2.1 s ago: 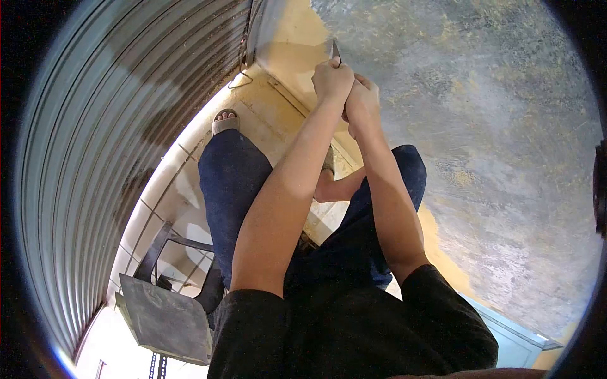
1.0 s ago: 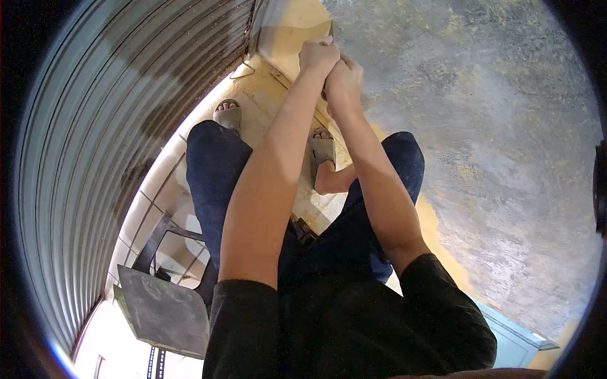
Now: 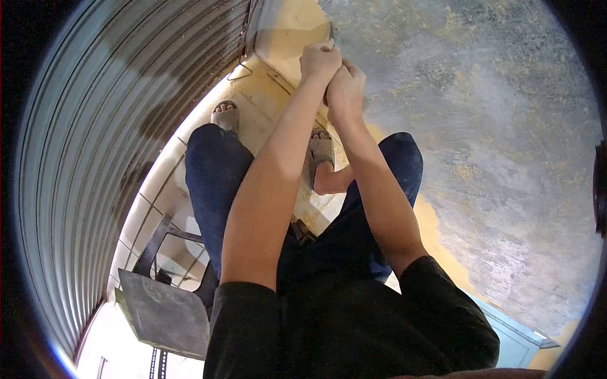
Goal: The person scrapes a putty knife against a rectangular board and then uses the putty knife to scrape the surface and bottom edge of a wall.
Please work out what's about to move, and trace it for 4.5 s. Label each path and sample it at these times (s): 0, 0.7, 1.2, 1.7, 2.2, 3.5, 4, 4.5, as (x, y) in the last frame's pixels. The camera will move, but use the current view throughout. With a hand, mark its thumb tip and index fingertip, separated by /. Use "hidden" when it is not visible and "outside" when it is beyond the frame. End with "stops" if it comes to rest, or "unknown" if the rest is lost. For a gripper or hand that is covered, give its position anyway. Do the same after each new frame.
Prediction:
putty knife with metal blade: (331, 36) (328, 37) (325, 35) (323, 40) (327, 43) (330, 54) (326, 53) (328, 58)
left hand: (335, 47)/(333, 51) (332, 47)/(330, 49) (330, 48)/(328, 50) (329, 53)/(326, 59) (330, 53)/(329, 53) (333, 62)/(328, 67) (332, 67)/(330, 62) (332, 71)/(331, 70)
right hand: (338, 61)/(328, 59) (333, 62)/(325, 60) (331, 57)/(326, 57) (334, 65)/(329, 61) (333, 64)/(327, 63) (338, 74)/(333, 72) (333, 78)/(327, 77) (333, 79)/(332, 78)

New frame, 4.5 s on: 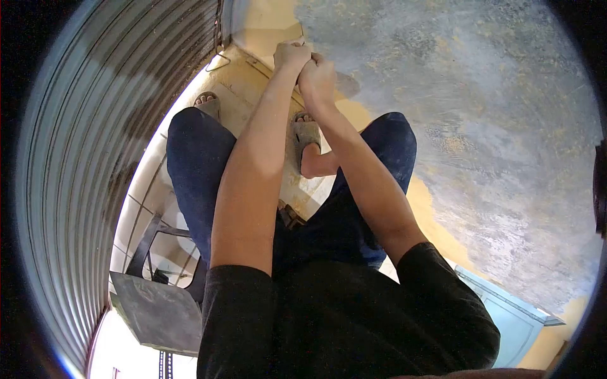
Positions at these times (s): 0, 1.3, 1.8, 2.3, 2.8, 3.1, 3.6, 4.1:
putty knife with metal blade: (302, 36) (297, 34) (294, 31) stops
left hand: (307, 49)/(306, 49) (299, 40)/(301, 35) (302, 42)/(300, 41) (299, 41)/(301, 31) (296, 37)/(298, 39) (297, 37)/(298, 28) (297, 41)/(295, 45) (299, 39)/(293, 44)
right hand: (307, 55)/(306, 55) (305, 53)/(305, 51) (301, 47)/(300, 48) (304, 48)/(302, 48) (299, 46)/(297, 45) stops

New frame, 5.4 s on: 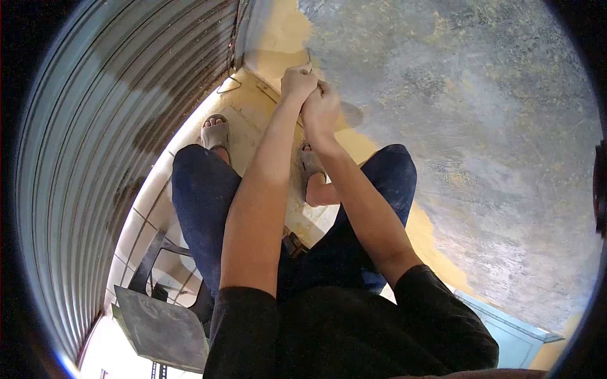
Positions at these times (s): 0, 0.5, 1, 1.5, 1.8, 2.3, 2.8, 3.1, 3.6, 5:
putty knife with metal blade: (309, 63) (312, 69) (319, 74) (321, 74) (321, 74) (310, 73) (322, 80) (321, 81) (313, 76) (314, 71)
left hand: (311, 74)/(312, 72) (310, 80)/(308, 76) (319, 83)/(319, 79) (322, 79)/(323, 76) (320, 81)/(320, 76) (316, 74)/(315, 70) (324, 85)/(324, 85) (322, 83)/(321, 83) (315, 84)/(318, 85) (315, 79)/(315, 68)
right hand: (314, 81)/(311, 80) (317, 86)/(314, 87) (320, 95)/(322, 94) (326, 93)/(324, 93) (326, 93)/(325, 92) (323, 88)/(321, 89) (326, 93)/(325, 97) (325, 94)/(323, 98) (321, 93)/(320, 97) (322, 90)/(320, 92)

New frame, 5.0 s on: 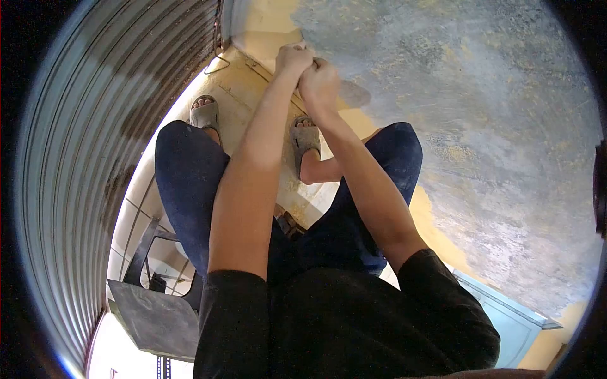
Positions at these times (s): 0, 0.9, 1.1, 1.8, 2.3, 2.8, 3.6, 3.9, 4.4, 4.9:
left hand: (304, 51)/(304, 40) (304, 49)/(299, 46) (306, 52)/(305, 50) (302, 55)/(301, 49) (306, 52)/(306, 53) (307, 51)/(305, 45) (302, 52)/(301, 52) stops
right hand: (311, 59)/(310, 62) (307, 56)/(304, 60) (305, 56)/(303, 62) stops

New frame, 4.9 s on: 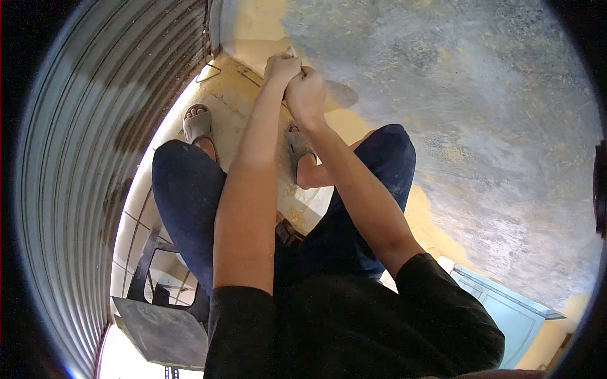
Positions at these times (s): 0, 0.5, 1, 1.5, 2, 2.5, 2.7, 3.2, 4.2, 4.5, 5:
putty knife with metal blade: (290, 49) (287, 48) (287, 47) (290, 48) (303, 45) (325, 93) (336, 109) (348, 125) (359, 149) (332, 156) (343, 143)
left hand: (295, 60)/(294, 59) (300, 54)/(295, 53) (292, 59)/(291, 59) (295, 60)/(292, 60) (301, 52)/(304, 46) (341, 107)/(339, 100) (359, 131)/(354, 111) (376, 151)/(369, 131) (385, 163)/(379, 159) (348, 161)/(344, 169) (357, 151)/(352, 171)
right hand: (295, 65)/(294, 74) (293, 64)/(290, 74) (291, 65)/(290, 74) (298, 61)/(294, 74) (311, 75)/(305, 76) (320, 120)/(338, 81) (330, 115)/(346, 83) (344, 121)/(355, 87) (350, 148)/(347, 122) (332, 156)/(333, 132) (338, 159)/(341, 147)

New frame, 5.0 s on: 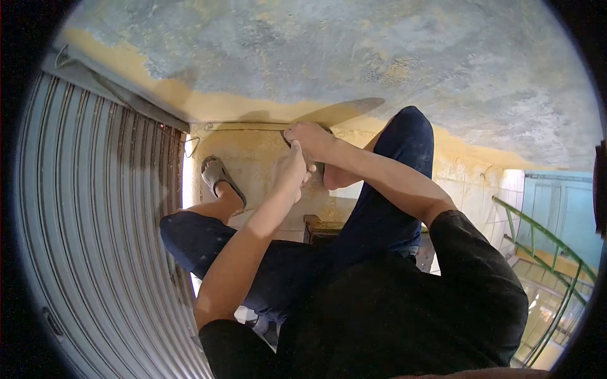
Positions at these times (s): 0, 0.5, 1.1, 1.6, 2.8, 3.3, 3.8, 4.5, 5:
putty knife with metal blade: (287, 140) (346, 136) (344, 123) (340, 118) (335, 114) (323, 122) (329, 119) (328, 114) (318, 120)
left hand: (297, 140)/(307, 158) (351, 141)/(355, 158) (349, 133)/(355, 149) (343, 131)/(343, 140) (343, 121)/(338, 132) (329, 125)/(325, 133) (334, 133)/(330, 141) (337, 121)/(333, 134) (322, 121)/(318, 131)
right hand: (298, 153)/(295, 142) (356, 132)/(348, 128) (345, 118)/(336, 124) (339, 109)/(331, 116) (335, 108)/(327, 113) (319, 123)/(314, 126) (326, 116)/(321, 123) (328, 109)/(321, 116) (314, 116)/(313, 120)

